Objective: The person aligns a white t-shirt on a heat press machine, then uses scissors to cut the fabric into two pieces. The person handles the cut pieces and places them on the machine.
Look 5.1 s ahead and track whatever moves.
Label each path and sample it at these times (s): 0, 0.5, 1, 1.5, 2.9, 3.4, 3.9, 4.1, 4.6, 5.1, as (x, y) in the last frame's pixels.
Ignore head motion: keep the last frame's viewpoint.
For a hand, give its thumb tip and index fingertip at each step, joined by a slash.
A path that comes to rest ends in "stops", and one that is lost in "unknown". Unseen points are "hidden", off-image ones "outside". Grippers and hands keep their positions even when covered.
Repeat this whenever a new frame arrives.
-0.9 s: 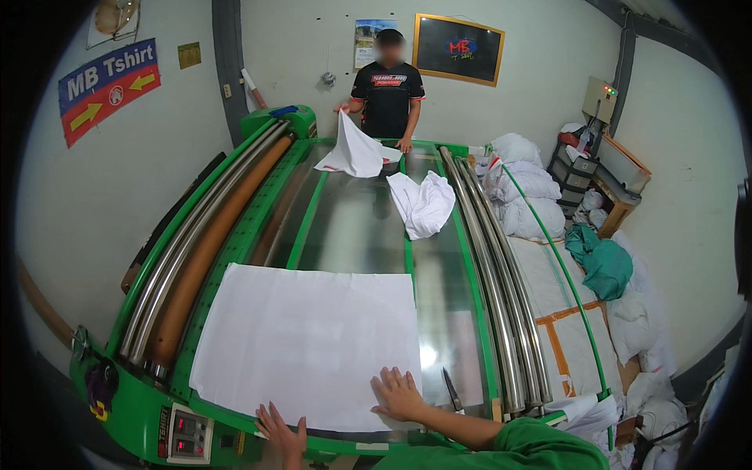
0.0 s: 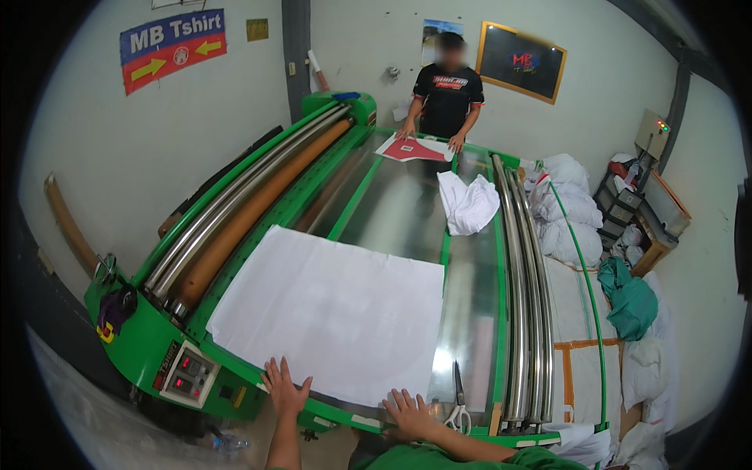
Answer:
large white fabric panel on transfer paper: (333, 315) (318, 324) (334, 318) (344, 317) (350, 300) (339, 299) (330, 296) (326, 295) (327, 290) (331, 295)
right hand: (386, 431)/(385, 398) (373, 364)/(383, 333) unknown

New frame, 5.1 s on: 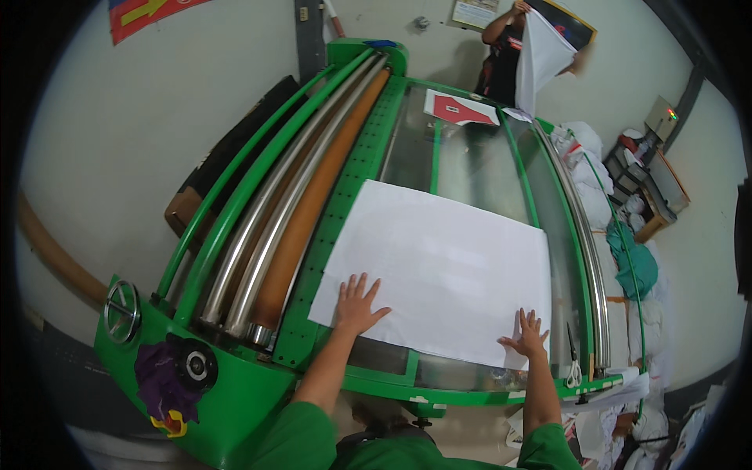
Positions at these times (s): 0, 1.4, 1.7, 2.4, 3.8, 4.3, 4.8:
large white fabric panel on transfer paper: (441, 273) (420, 306) (426, 308) (433, 303) (424, 304) (419, 301) (416, 302)
left hand: (388, 310)/(375, 280) (331, 232)/(321, 225) (335, 232)/(326, 228) (339, 218)/(334, 216) (375, 227)/(346, 211) (383, 229)/(360, 209) (372, 224)/(350, 205)
right hand: (497, 342)/(521, 311) (525, 272)/(529, 270) (528, 253)/(537, 256) (536, 252)/(542, 255) (507, 256)/(523, 243) (501, 259)/(515, 244) (496, 257)/(511, 241)

